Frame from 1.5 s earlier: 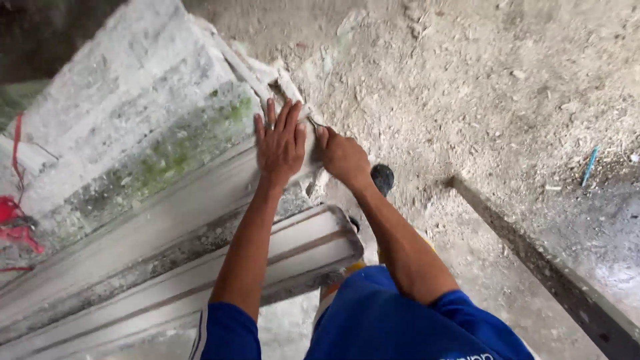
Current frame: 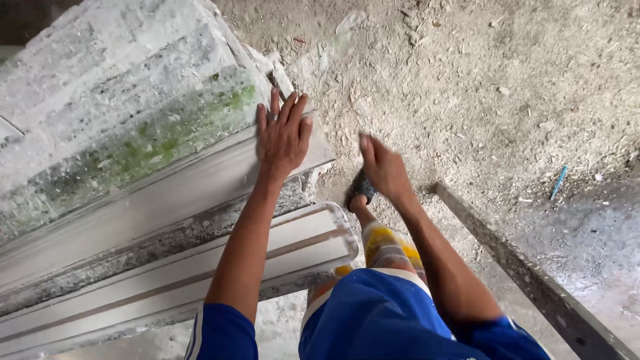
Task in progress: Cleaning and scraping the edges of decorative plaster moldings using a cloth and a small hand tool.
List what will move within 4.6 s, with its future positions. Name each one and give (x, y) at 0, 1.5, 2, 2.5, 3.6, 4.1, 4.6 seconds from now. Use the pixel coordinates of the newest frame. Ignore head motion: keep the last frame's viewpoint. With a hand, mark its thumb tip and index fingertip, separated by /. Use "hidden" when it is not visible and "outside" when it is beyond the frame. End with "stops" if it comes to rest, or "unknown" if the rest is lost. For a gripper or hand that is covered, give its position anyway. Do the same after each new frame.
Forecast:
small metal scraper with red-tipped handle: (364, 138) (405, 104) (380, 40) (268, 113) (165, 165) (79, 206) (83, 209)
left hand: (309, 116)/(305, 93) (121, 187)/(100, 186) (120, 193)/(103, 190) (114, 205)/(97, 221) (116, 208)/(98, 221) (113, 211)/(101, 222) (26, 259)/(17, 277)
right hand: (359, 135)/(359, 135) (368, 107)/(390, 108) (369, 52)/(397, 67) (271, 120)/(276, 108) (166, 174)/(182, 162) (82, 212)/(95, 200) (72, 220)/(96, 204)

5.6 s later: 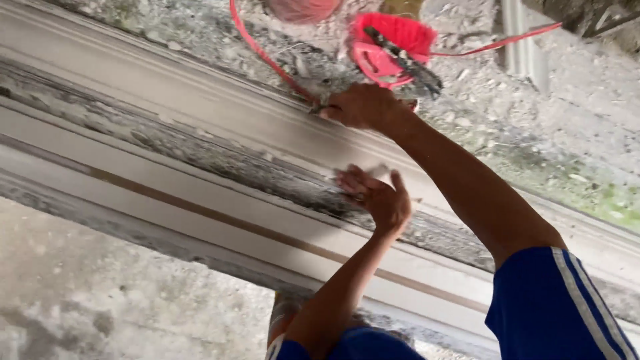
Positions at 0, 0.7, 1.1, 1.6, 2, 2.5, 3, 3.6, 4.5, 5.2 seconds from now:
small metal scraper with red-tipped handle: (322, 110) (386, 126) (388, 128) (406, 143) (369, 128) (278, 87) (81, 9) (84, 19) outside outside
red plastic string: (262, 53) outside outside outside hidden hidden hidden hidden hidden hidden
left hand: (395, 172)/(350, 169) outside outside (223, 57)/(182, 17) (176, 75)/(133, 66) (177, 80)/(135, 67) (188, 91)/(139, 70) outside outside outside
right hand: (323, 115)/(331, 111) (381, 128)/(389, 111) (382, 131)/(390, 108) (412, 148)/(409, 140) (369, 131)/(370, 129) (266, 92)/(284, 97) (65, 12)/(100, 19) (67, 12)/(101, 22) outside outside

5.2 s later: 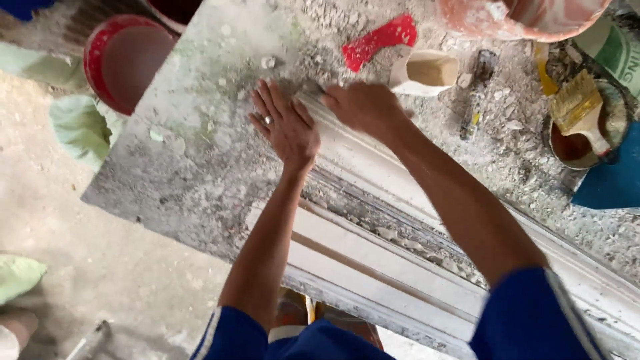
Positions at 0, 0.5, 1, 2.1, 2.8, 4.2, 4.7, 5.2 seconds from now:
small metal scraper with red-tipped handle: (318, 90) (348, 108) (419, 134) (379, 116) (394, 94) (342, 187) (311, 180) (272, 153)
left hand: (292, 99)/(268, 82) (292, 101)/(270, 82) (295, 102)/(273, 83) (298, 100)/(274, 83) (301, 98)/(273, 83) (284, 105)/(258, 82) (232, 113)/(218, 82) (228, 111)/(220, 80)
right hand: (328, 102)/(332, 99) (355, 118)/(353, 110) (415, 126)/(429, 142) (376, 137)/(365, 113) (392, 111)/(390, 101) (349, 206)/(340, 185) (312, 187)/(312, 177) (278, 165)/(282, 157)

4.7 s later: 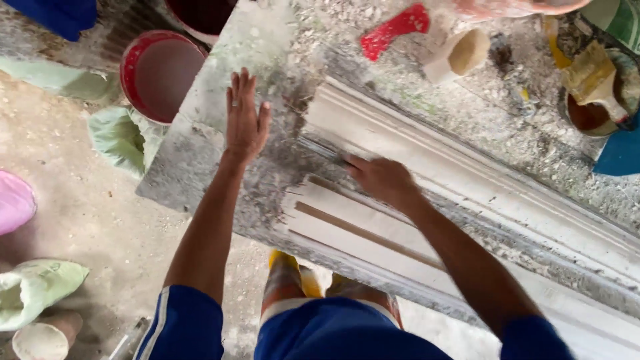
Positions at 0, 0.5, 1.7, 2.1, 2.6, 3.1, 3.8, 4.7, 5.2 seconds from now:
small metal scraper with red-tipped handle: (342, 159) (306, 135) (350, 142) (324, 134) (292, 138) (293, 127) (294, 125) (283, 133) (296, 119)
left hand: (268, 101)/(255, 74) (266, 99)/(257, 72) (273, 105)/(262, 77) (259, 98)/(264, 73) (283, 118)/(284, 110) (310, 105)/(300, 109) (318, 106)/(313, 104) (290, 99)/(282, 102) (293, 117)/(287, 122)
right hand: (344, 164)/(343, 157) (313, 145)/(314, 139) (355, 162)/(357, 157) (328, 147)/(329, 138) (287, 136)/(284, 148) (281, 127)/(276, 138) (282, 123)/(283, 132) (265, 136)/(272, 136) (286, 110)/(288, 121)

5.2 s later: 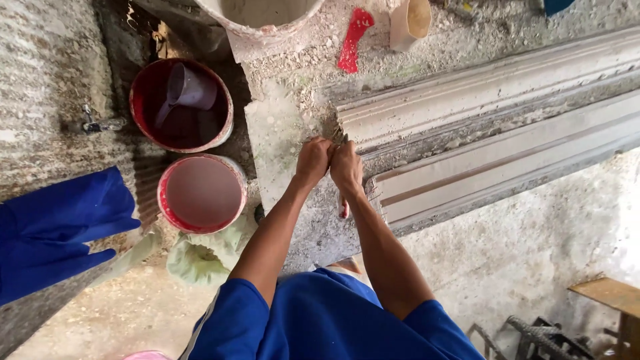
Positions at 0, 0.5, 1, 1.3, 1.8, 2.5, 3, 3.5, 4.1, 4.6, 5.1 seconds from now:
small metal scraper with red-tipped handle: (344, 148) (338, 131) (355, 166) (358, 167) (358, 120) (337, 172) (338, 145) (332, 125) (311, 89) (305, 96) (318, 145)
left hand: (336, 148)/(332, 154) (329, 139)/(327, 130) (343, 154)/(344, 153) (341, 153)/(344, 153) (346, 150)/(347, 149) (344, 120)/(344, 127) (341, 111)/(336, 123) (345, 104)/(340, 114) (288, 101)/(289, 86) (280, 135)/(277, 120) (301, 132)/(298, 120)
right hand: (334, 148)/(338, 153) (338, 145)/(343, 146) (339, 137)/(339, 147) (337, 139)/(338, 145) (338, 100)/(343, 115) (334, 192)/(333, 170) (327, 165)/(324, 143) (319, 135)/(318, 126) (309, 108)/(306, 96) (301, 109)/(300, 100) (306, 163)/(313, 151)

